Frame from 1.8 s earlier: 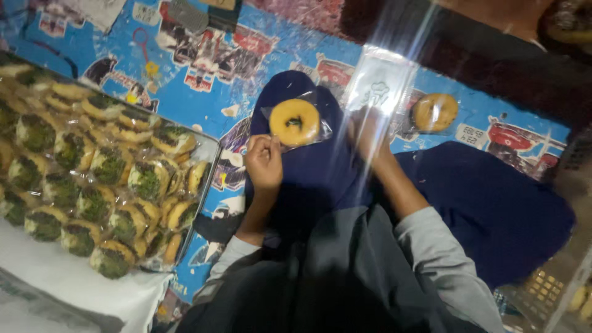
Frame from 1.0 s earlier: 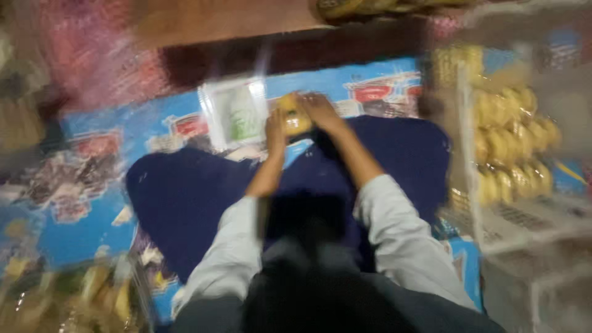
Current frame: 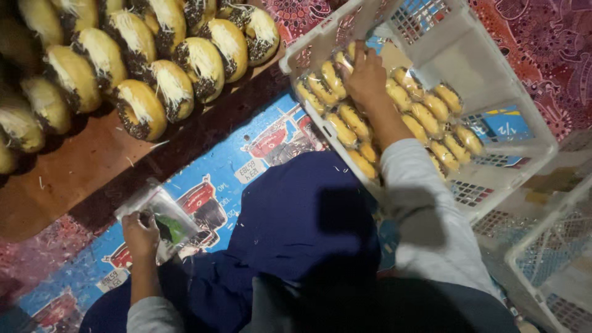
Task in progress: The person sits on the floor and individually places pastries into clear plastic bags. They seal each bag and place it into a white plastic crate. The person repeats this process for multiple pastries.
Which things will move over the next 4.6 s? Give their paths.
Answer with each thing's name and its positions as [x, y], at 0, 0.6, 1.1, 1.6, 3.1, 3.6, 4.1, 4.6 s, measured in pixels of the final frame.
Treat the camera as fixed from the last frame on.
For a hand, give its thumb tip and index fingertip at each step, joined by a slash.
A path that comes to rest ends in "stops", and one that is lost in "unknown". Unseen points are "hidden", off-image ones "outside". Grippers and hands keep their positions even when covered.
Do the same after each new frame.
chocolate and cheese donut: [142, 109] [142, 109] [142, 109] [142, 109] [160, 98] [110, 208] [103, 220] outside
clear bag with green logo: [165, 220] [162, 222] [165, 222] [154, 220] [96, 195] [88, 218] [98, 235] outside
left hand: [153, 216]/[144, 215] [148, 218]/[146, 218] [150, 222]/[145, 219] [159, 223]/[152, 213] [65, 205]/[78, 185] [49, 234]/[45, 198] [150, 245]/[141, 244] outside
right hand: [338, 63]/[361, 36] [384, 75]/[395, 85] [357, 91]/[390, 61] [223, 183]/[217, 141] [177, 123]/[146, 71] [126, 243]/[99, 196] [126, 241]/[96, 215] outside

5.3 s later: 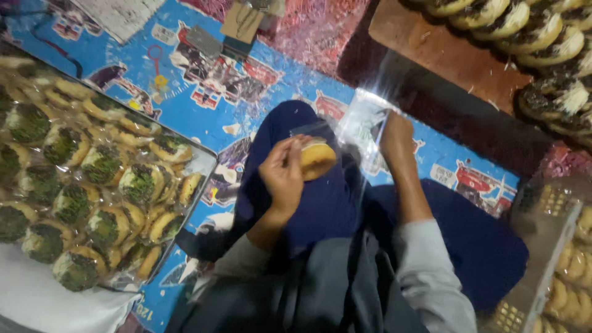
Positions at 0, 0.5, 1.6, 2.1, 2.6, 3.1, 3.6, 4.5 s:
chocolate and cheese donut: [315, 160] [316, 163] [405, 131] [419, 150] stops
chocolate and cheese donut: outside outside outside outside outside outside outside [409, 68]
clear bag with green logo: [314, 153] [317, 156] [404, 131] [419, 150] stops
clear bag with green logo: hidden hidden hidden [384, 119] [398, 102] [388, 79] [354, 62] [397, 80]
left hand: [297, 142]/[302, 137] [280, 129]/[306, 133] [382, 118]/[378, 113] [388, 113]/[386, 113] [386, 84]/[385, 77] [385, 62]/[381, 53] [343, 51]/[351, 41] [410, 99]/[367, 70]
right hand: [363, 126]/[366, 115] [339, 145]/[327, 141] [418, 122]/[417, 123] [403, 110]/[418, 105] [415, 93]/[416, 84] [390, 107]/[381, 80] [439, 11]/outside [409, 92]/[433, 61]

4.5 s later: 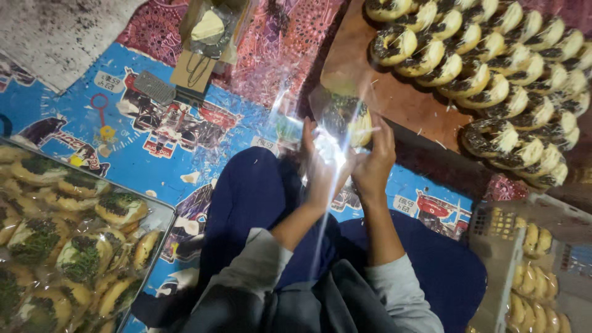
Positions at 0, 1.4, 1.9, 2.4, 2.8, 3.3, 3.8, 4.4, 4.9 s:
chocolate and cheese donut: [347, 122] hidden [269, 213] [265, 214] [268, 218] [265, 216] [270, 218] [370, 173] [374, 173]
clear bag with green logo: [338, 131] hidden [271, 209] [266, 208] [268, 216] [265, 209] [271, 218] [370, 173] [375, 173]
left hand: [351, 150]/[308, 123] [252, 202]/[253, 193] [251, 201]/[252, 190] [243, 202]/[247, 193] [249, 210]/[252, 203] [217, 195]/[246, 195] [241, 213]/[241, 223] [350, 169]/[341, 164] [363, 168]/[362, 168]
right hand: [351, 141]/[370, 114] [266, 209]/[256, 193] [294, 216]/[290, 205] [309, 196]/[310, 180] [328, 162]/[333, 147] [271, 227]/[274, 191] [296, 207]/[291, 215] [381, 166]/[382, 164] [401, 164]/[396, 160]

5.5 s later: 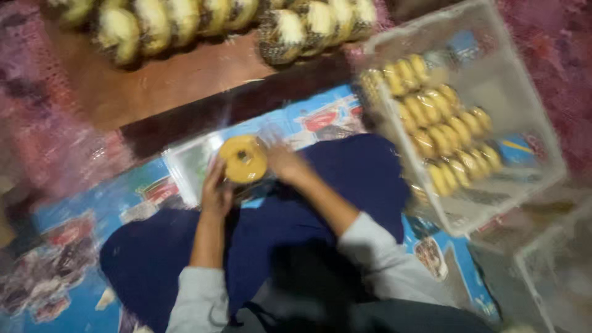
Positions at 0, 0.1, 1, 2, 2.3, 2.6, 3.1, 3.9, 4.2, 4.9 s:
chocolate and cheese donut: hidden hidden [467, 81] [481, 81] [481, 81] [481, 81] [481, 81] [481, 81] [481, 81] hidden
chocolate and cheese donut: [243, 159] [248, 162] hidden [477, 84] [471, 86] [471, 86] [471, 86] hidden hidden hidden
clear bag with green logo: hidden hidden [467, 81] [481, 81] [481, 81] [481, 81] [481, 81] [481, 81] [481, 81] hidden
clear bag with green logo: [243, 159] [248, 162] hidden [477, 84] [471, 86] [471, 86] [471, 86] hidden hidden hidden
clear bag with green logo: [146, 180] [146, 180] [146, 180] [146, 180] [146, 180] [146, 180] [146, 180] [146, 180] [139, 173] [124, 156]
left hand: [222, 160]/[226, 146] [233, 158]/[244, 146] [215, 185]/[210, 181] [235, 184]/[232, 177] [236, 185]/[234, 179] [238, 186]/[234, 181] [240, 187]/[236, 180] [240, 189]/[237, 183] [247, 188]/[241, 184] [134, 161]/[118, 159]
right hand: [254, 151]/[266, 126] [250, 157]/[263, 128] [461, 92]/[477, 69] [444, 103]/[459, 75] [436, 101]/[456, 76] [431, 110]/[436, 99] [422, 103]/[427, 92] [456, 91]/[479, 74] [432, 95]/[453, 77] [382, 119]/[382, 100]

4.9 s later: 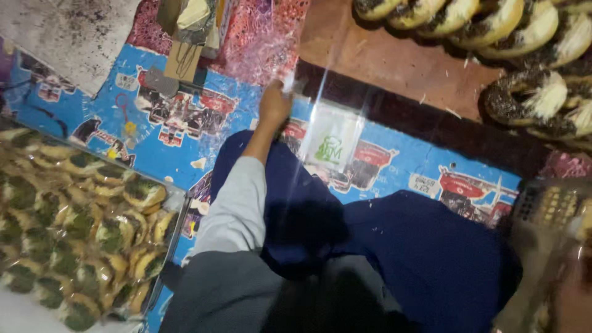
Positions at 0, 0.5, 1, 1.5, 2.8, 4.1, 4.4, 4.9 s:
chocolate and cheese donut: [377, 5] [377, 5] [377, 5] [377, 5] [377, 5] [354, 67] [318, 66] [355, 72]
clear bag with green logo: [287, 88] [297, 105] [293, 88] [312, 85] [350, 121] [295, 56] [315, 66] [352, 83]
left hand: [290, 96]/[281, 87] [298, 80]/[291, 73] [295, 84]/[291, 80] [313, 87]/[310, 81] [352, 90]/[350, 84] [280, 59]/[300, 40] [303, 54]/[328, 30] [363, 125]/[360, 120]
right hand: [547, 250]/[566, 234] [350, 139]/[352, 123] [316, 81]/[314, 70] [338, 90]/[338, 81] [394, 117]/[403, 92] [359, 98]/[393, 42] [330, 96]/[356, 57] [363, 98]/[389, 68]

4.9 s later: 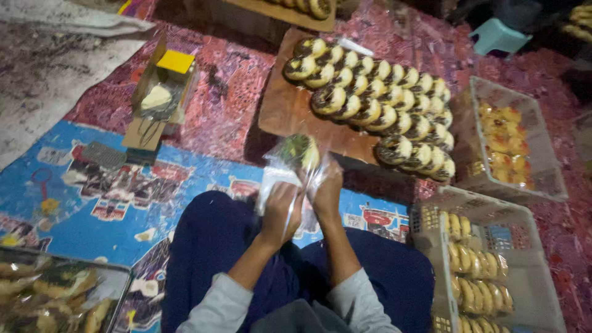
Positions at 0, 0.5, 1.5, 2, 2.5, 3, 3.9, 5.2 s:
chocolate and cheese donut: [301, 153] [246, 222] [223, 231] [220, 274] [224, 264] [242, 225] [325, 224] [325, 224]
chocolate and cheese donut: [328, 100] [328, 100] [328, 100] [328, 100] [328, 100] [328, 100] [328, 100] [324, 114]
clear bag with green logo: [298, 160] [248, 217] [225, 221] [221, 264] [224, 263] [242, 225] [325, 224] [325, 224]
clear bag with green logo: hidden hidden hidden hidden hidden hidden [289, 178] [268, 150]
left hand: [303, 191]/[300, 188] [226, 213]/[230, 210] [212, 232]/[213, 225] [188, 242]/[206, 241] [197, 243]/[205, 244] [232, 228]/[229, 233] [293, 178]/[280, 152] [241, 144]/[257, 139]
right hand: [300, 172]/[316, 152] [260, 211]/[268, 208] [260, 256]/[255, 222] [248, 236]/[238, 241] [242, 234]/[238, 230] [268, 227]/[263, 225] [297, 182]/[299, 178] [327, 132]/[342, 104]

